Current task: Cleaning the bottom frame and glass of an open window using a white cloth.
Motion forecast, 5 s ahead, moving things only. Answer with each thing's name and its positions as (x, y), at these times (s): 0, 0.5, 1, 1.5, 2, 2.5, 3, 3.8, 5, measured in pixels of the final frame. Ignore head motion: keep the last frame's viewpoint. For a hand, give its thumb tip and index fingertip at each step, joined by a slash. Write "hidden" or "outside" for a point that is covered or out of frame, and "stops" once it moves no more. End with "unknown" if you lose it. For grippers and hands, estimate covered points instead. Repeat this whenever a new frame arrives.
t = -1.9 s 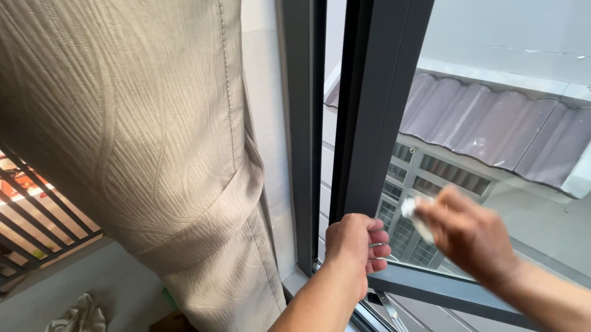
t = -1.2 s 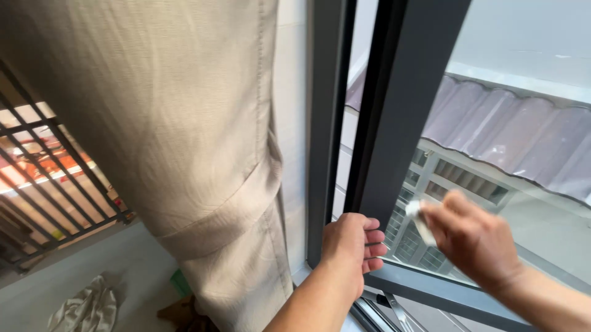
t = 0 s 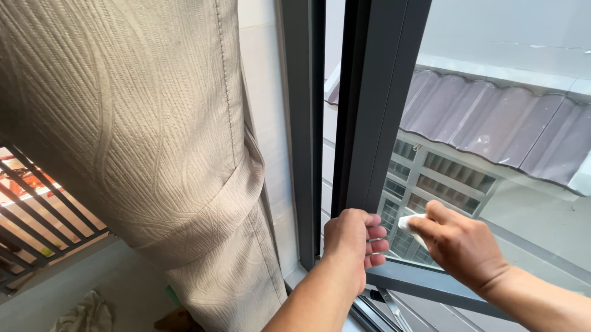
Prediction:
white cloth: (410, 228) (412, 182) (436, 121) (412, 169) (410, 220) (410, 162) (404, 188) (414, 206) (457, 257)
left hand: (368, 220)/(379, 222) (372, 221)/(383, 221) (372, 220)/(383, 220) (371, 219)/(382, 218) (372, 217)/(380, 218) (372, 220)/(383, 220) (378, 218)/(389, 220) (397, 220)/(406, 225) (415, 239)/(420, 242)
right hand: (417, 224)/(406, 219) (422, 176)/(417, 170) (435, 119)/(444, 114) (420, 164)/(415, 158) (410, 214)/(408, 207) (418, 150)/(423, 144) (408, 181)/(408, 172) (418, 201)/(419, 194) (466, 254)/(473, 248)

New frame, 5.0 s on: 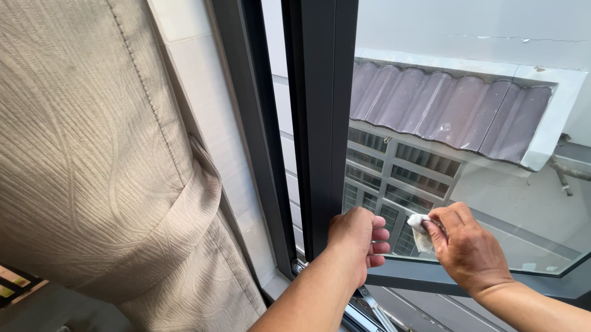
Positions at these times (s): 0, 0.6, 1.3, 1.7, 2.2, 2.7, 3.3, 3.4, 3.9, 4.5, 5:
white cloth: (419, 231) (546, 235) (433, 186) (586, 239) (425, 275) (488, 286) (352, 264) (354, 260) (383, 304) (337, 282) (352, 254)
left hand: (374, 222)/(381, 224) (433, 243)/(438, 248) (422, 248)/(429, 254) (415, 253)/(419, 259) (375, 273)/(380, 278) (353, 277)/(359, 282) (334, 282)/(341, 286) (333, 284)/(340, 288) (365, 282)/(360, 283) (333, 279)/(323, 276) (339, 251)/(326, 250)
right hand: (426, 227)/(432, 220) (563, 234)/(571, 233) (441, 187)/(448, 184) outside (416, 281)/(427, 278) (487, 289)/(495, 290) (360, 279)/(355, 256) (363, 277)/(353, 257) (385, 300)/(378, 295) (359, 278)/(364, 269) (386, 297)/(382, 296)

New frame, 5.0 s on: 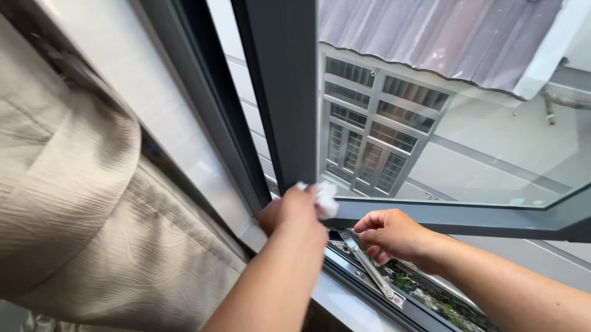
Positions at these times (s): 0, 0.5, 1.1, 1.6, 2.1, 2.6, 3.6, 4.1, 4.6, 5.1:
white cloth: (322, 198) (308, 217) (311, 201) (342, 79) (313, 121) (304, 32) (323, 130) outside outside (314, 158)
left hand: (307, 196)/(293, 195) (315, 189)/(294, 189) (306, 149)/(276, 154) (314, 73)/(271, 79) (301, 59)/(256, 65) (281, 23)/(241, 23) (306, 114)/(298, 125) (311, 110)/(295, 97) (274, 137)/(271, 125) (270, 146)/(270, 136)
right hand: (357, 238)/(353, 236) (359, 237)/(354, 236) (343, 227)/(337, 227) (345, 200)/(338, 203) (341, 171)/(333, 173) (345, 171)/(335, 175) (342, 103)/(338, 96) outside outside (320, 148)/(317, 138)

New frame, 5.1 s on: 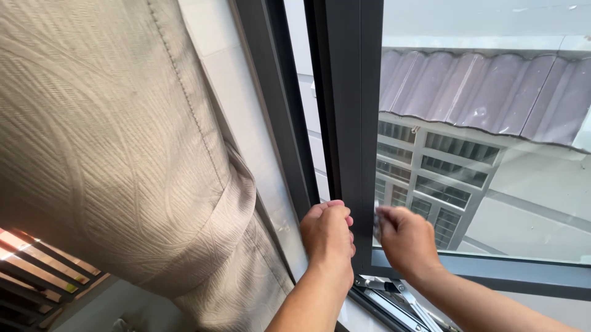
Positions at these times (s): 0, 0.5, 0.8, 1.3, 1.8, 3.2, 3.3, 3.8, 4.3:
white cloth: (378, 221) (373, 202) (375, 241) (454, 260) outside (380, 253) (375, 256) (382, 297) (331, 272)
left hand: (347, 213)/(345, 204) (342, 226)/(342, 220) (342, 235)/(342, 228) (402, 250)/(405, 251) (463, 270)/(464, 273) (359, 275)/(364, 278) (361, 277)/(366, 279) (380, 284)/(375, 285) (334, 270)/(321, 269)
right hand: (383, 213)/(379, 205) (377, 208)/(375, 200) (374, 255)/(369, 238) (461, 285)/(451, 262) (586, 298)/outside (385, 262)/(379, 252) (379, 259)/(383, 254) (386, 303)/(368, 286) (428, 318)/(417, 307)

